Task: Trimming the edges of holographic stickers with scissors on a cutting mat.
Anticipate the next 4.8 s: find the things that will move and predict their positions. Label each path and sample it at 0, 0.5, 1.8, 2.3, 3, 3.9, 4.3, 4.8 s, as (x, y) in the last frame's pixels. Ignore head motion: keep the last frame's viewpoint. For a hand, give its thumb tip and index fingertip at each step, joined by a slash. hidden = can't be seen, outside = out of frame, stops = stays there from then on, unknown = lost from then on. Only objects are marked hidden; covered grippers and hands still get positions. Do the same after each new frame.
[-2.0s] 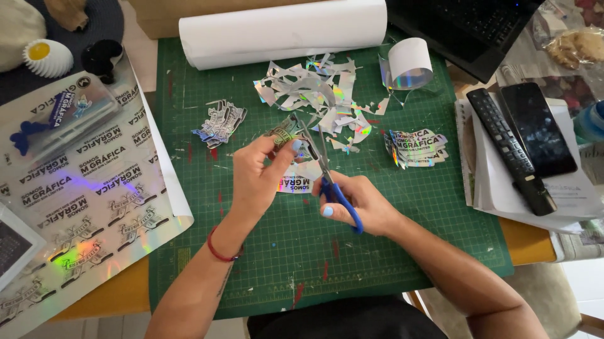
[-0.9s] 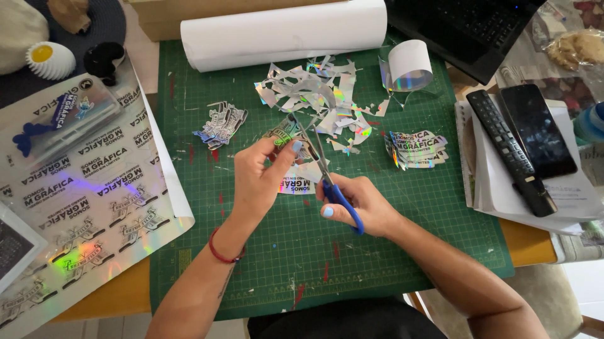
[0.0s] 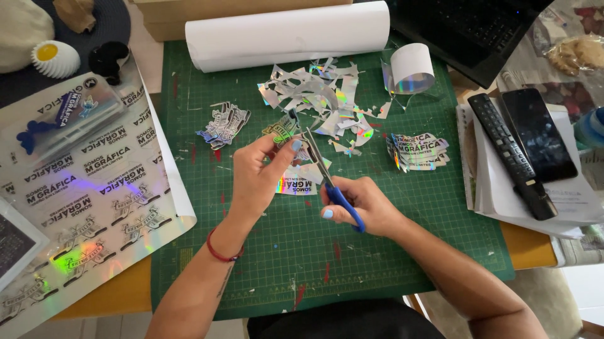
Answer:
blue-handled scissors: (330, 184) (333, 185) (335, 177) (337, 172) (350, 161) (364, 150) stops
small contoured holographic sticker: (282, 131) (287, 134) (291, 132) (300, 138) (250, 113) (226, 116) stops
jagged holographic offcut: (311, 172) (311, 172) (311, 172) (311, 172) (311, 172) (310, 169) (292, 101) hidden
left hand: (294, 148)/(296, 159) (299, 150)/(300, 162) (306, 149)/(308, 159) (315, 154)/(314, 163) (255, 132)/(261, 131) (271, 140)/(263, 149) (286, 101)/(283, 112) (293, 184)/(271, 165)
right hand: (320, 213)/(327, 208) (322, 213)/(328, 208) (324, 203)/(329, 202) (326, 196)/(327, 196) (332, 179)/(330, 181) (346, 165)/(342, 169) (353, 163)/(347, 164) (348, 165)/(342, 166)

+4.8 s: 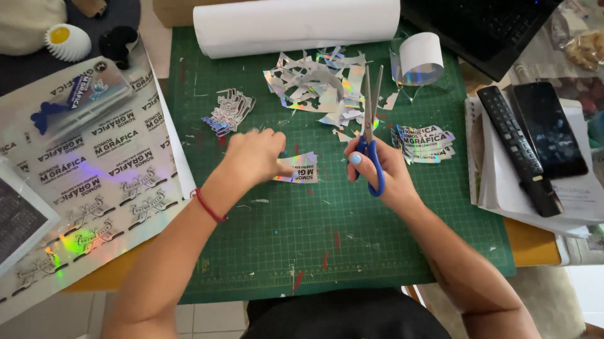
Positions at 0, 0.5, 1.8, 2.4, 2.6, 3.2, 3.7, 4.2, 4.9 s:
blue-handled scissors: (369, 139) (361, 141) (329, 167) (327, 166) (330, 168) stops
rectangular holographic Somos M Gráfica sticker: (293, 169) (297, 169) (298, 104) (285, 99) (286, 100) (266, 98) (287, 100) (279, 99) (287, 103)
left hand: (295, 173)/(274, 154) (288, 168)/(285, 161) (293, 122)/(294, 142) (298, 124)/(300, 148) (300, 128)/(302, 150) (297, 126)/(296, 152) (314, 137)/(303, 161) (312, 134)/(304, 161) (311, 135)/(308, 160)
right hand: (349, 155)/(343, 156) (343, 160)/(339, 161) (320, 201)/(321, 189) (318, 199)/(321, 191) (321, 198)/(325, 191) (318, 195)/(324, 196) (325, 201)/(323, 194) (323, 198)/(324, 193) (320, 195)/(322, 192)

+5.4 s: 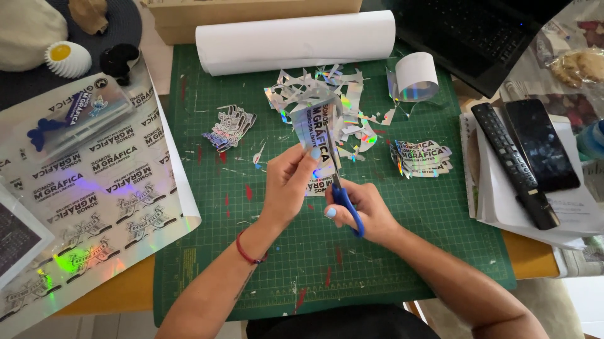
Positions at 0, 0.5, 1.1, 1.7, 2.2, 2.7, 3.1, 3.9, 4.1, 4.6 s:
blue-handled scissors: (337, 184) (342, 182) (341, 181) (357, 169) (357, 170) (357, 171) (354, 173) (338, 186) stops
rectangular holographic Somos M Gráfica sticker: (317, 139) (323, 143) (322, 144) (348, 124) (349, 124) (347, 125) (341, 129) (313, 150) (319, 156) (319, 157)
left hand: (316, 153)/(313, 176) (324, 159)/(320, 180) (323, 157)/(317, 182) (352, 231)/(353, 238) outside (412, 330)/(428, 309) (384, 290)/(393, 274) (309, 138)/(313, 159) (311, 147)/(307, 167) (311, 145)/(307, 169)
right hand: (323, 209)/(326, 209) (327, 210)/(329, 206) (325, 207)/(328, 206) (345, 189)/(345, 192) (343, 190)/(343, 194) (340, 190)/(340, 194) (337, 193)/(339, 198) (324, 212)/(330, 210) (325, 216)/(329, 212) (327, 216)/(330, 211)

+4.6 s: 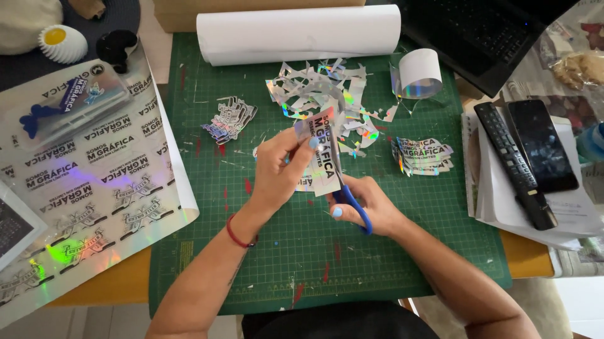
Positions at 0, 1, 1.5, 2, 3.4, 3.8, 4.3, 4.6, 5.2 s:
rectangular holographic Somos M Gráfica sticker: (321, 152) (329, 155) (331, 159) (342, 159) (327, 158) (325, 160) (325, 164) (329, 166) (342, 164)
left hand: (314, 139)/(309, 163) (323, 146)/(315, 171) (323, 148)/(318, 171) (329, 153)/(322, 174) (319, 151)/(315, 168) (321, 148)/(319, 170) (324, 150)/(317, 172) (325, 151)/(319, 174) (333, 160)/(330, 181)
right hand: (327, 211)/(330, 206) (330, 206)/(336, 206) (335, 206)/(342, 205) (331, 199)/(329, 201) (334, 203)/(343, 209) (332, 208)/(339, 209) (332, 208)/(339, 207) (333, 208)/(337, 207) (331, 202)/(327, 201)

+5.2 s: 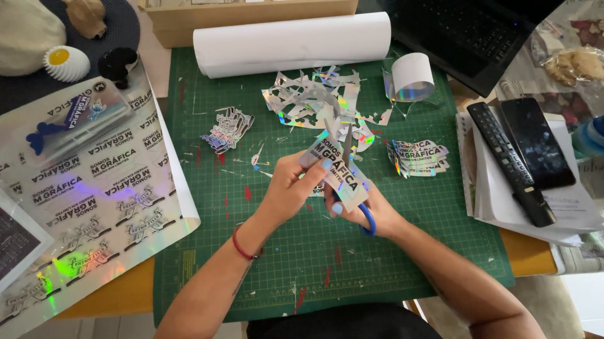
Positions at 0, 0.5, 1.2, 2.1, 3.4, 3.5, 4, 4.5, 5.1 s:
rectangular holographic Somos M Gráfica sticker: (336, 169) (339, 169) (324, 167) (322, 174) (318, 178) (318, 177) (322, 182) (316, 180) (302, 167)
left hand: (327, 166)/(325, 186) (330, 164)/(322, 189) (321, 160)/(313, 181) (317, 156)/(307, 179) (320, 163)/(315, 179) (320, 163)/(316, 179) (329, 167)/(325, 180) (322, 165)/(324, 177) (310, 149)/(311, 163)
right hand: (327, 207)/(323, 206) (326, 201)/(324, 203) (327, 206)/(338, 216) (326, 210)/(332, 209) (323, 203)/(332, 210) (323, 203)/(333, 210) (324, 202)/(337, 209) (325, 199)/(333, 207) (323, 198)/(330, 207)

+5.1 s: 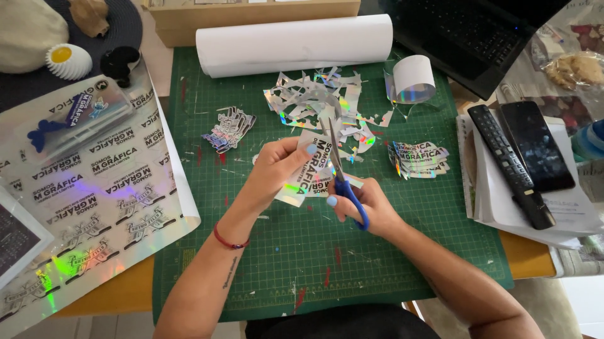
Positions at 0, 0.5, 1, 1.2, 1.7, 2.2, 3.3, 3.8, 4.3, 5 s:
blue-handled scissors: (341, 178) (357, 166) (352, 166) (348, 170) (339, 177) stops
rectangular holographic Somos M Gráfica sticker: (304, 168) (340, 163) (335, 160) (323, 149) (300, 147) (305, 160) (318, 166) (307, 158) (299, 153) (301, 155)
left hand: (311, 150)/(312, 163) (334, 168)/(345, 157) (359, 195)/(342, 143) (351, 176)/(337, 136) (308, 160)/(319, 163) (326, 151)/(328, 153) (331, 162)/(329, 165) (328, 153)/(325, 149) (322, 150)/(323, 149) (324, 156)/(323, 152)
right hand: (324, 198)/(331, 207) (337, 188)/(344, 199) (337, 188)/(349, 192) (329, 188)/(338, 198) (327, 199)/(333, 203) (324, 198)/(327, 209) (333, 194)/(330, 205) (331, 194)/(326, 201) (327, 197)/(330, 207) (332, 200)/(328, 200)

